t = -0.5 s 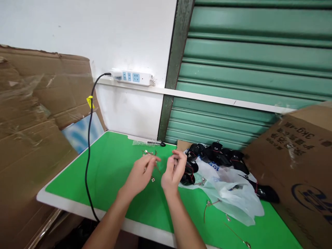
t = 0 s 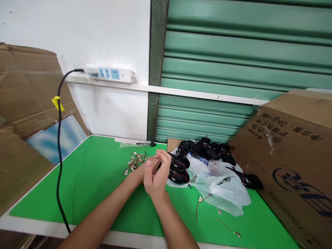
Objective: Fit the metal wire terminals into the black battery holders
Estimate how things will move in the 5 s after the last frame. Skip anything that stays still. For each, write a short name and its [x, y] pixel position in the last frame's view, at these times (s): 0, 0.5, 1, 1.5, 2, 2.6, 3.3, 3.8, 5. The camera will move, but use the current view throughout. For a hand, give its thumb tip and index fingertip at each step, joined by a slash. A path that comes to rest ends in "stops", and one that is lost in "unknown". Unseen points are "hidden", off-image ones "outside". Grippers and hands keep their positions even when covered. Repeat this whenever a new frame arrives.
black battery holder with red wire: [167, 168] [159, 162] [152, 147] [158, 147] [153, 165] [154, 160] stops
right hand: [150, 162]/[155, 152] [145, 167]/[148, 157] [152, 150]/[154, 152] [157, 146]/[159, 144] [152, 152]/[156, 149] [157, 150]/[158, 149] [153, 155]/[151, 152] [153, 157]/[152, 147] [152, 157]/[152, 152]

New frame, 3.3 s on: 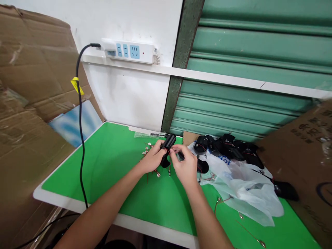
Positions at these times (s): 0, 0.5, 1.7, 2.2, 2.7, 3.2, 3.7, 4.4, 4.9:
right hand: [172, 149]/[170, 146] [172, 151]/[172, 141] [171, 151]/[171, 146] [170, 151]/[169, 149] [169, 150]/[168, 152] [169, 150]/[166, 152] [169, 151]/[166, 151] [169, 150]/[168, 152] [170, 151]/[167, 155]

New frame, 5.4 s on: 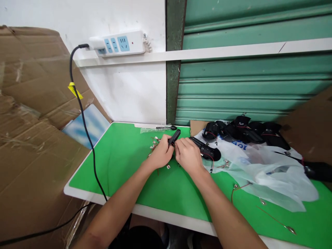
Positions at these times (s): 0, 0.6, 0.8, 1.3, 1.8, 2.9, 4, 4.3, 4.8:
right hand: [177, 144]/[175, 149] [177, 143]/[176, 147] [176, 142]/[176, 147] [176, 143]/[174, 146] [175, 146]/[174, 148] [176, 143]/[172, 143] [177, 142]/[172, 143] [178, 142]/[172, 142] [180, 141]/[179, 135]

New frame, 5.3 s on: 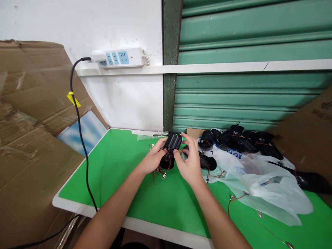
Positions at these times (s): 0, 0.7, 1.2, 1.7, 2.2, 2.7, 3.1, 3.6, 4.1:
black battery holder with red wire: [170, 149] [169, 150] [166, 157] [165, 163] [165, 163] [165, 163] stops
left hand: [169, 149]/[173, 139] [166, 151]/[173, 141] [165, 155]/[172, 152] [167, 152]/[167, 154] [167, 150]/[170, 153] [168, 151]/[171, 152] [168, 152]/[168, 153] [168, 152]/[168, 154] [168, 152]/[168, 148]
right hand: [177, 150]/[180, 134] [171, 151]/[169, 151] [169, 153]/[167, 156] [170, 153]/[168, 157] stops

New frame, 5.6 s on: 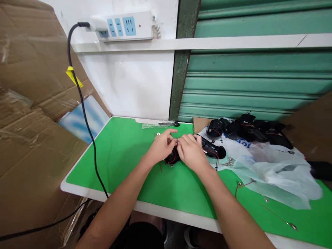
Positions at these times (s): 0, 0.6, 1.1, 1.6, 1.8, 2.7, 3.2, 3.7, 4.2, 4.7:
black battery holder with red wire: [173, 154] [172, 152] [173, 153] [172, 152] [171, 153] [171, 154] [173, 152] [177, 153] [181, 150] [179, 143]
left hand: [175, 140]/[178, 132] [176, 140]/[179, 130] [178, 143]/[181, 141] [177, 143]/[178, 144] [176, 143]/[178, 144] [176, 142]/[180, 142] [177, 140]/[180, 140] [174, 148]/[178, 143] [178, 144]/[180, 142] [179, 131]/[177, 135]
right hand: [179, 143]/[178, 145] [179, 142]/[178, 145] [181, 143]/[179, 147] [178, 144]/[179, 146] [178, 144]/[178, 145] [179, 143]/[179, 146] [179, 144]/[178, 142] [182, 145]/[178, 143] [181, 138]/[182, 140] [185, 135]/[186, 135]

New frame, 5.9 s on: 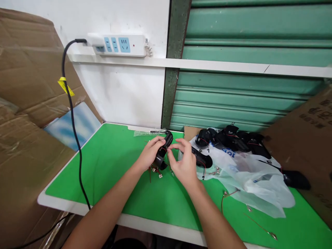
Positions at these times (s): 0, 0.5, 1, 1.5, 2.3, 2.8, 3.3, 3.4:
black battery holder with red wire: [162, 151] [164, 151] [165, 152] [167, 150] stops
left hand: [166, 141]/[167, 143] [167, 141]/[165, 146] [168, 142]/[167, 146] [169, 141]/[169, 144] [172, 148]/[173, 134] stops
right hand: [170, 150]/[174, 140] [172, 149]/[175, 143] [172, 150]/[170, 148] [172, 149]/[170, 147] [171, 151]/[174, 132] stops

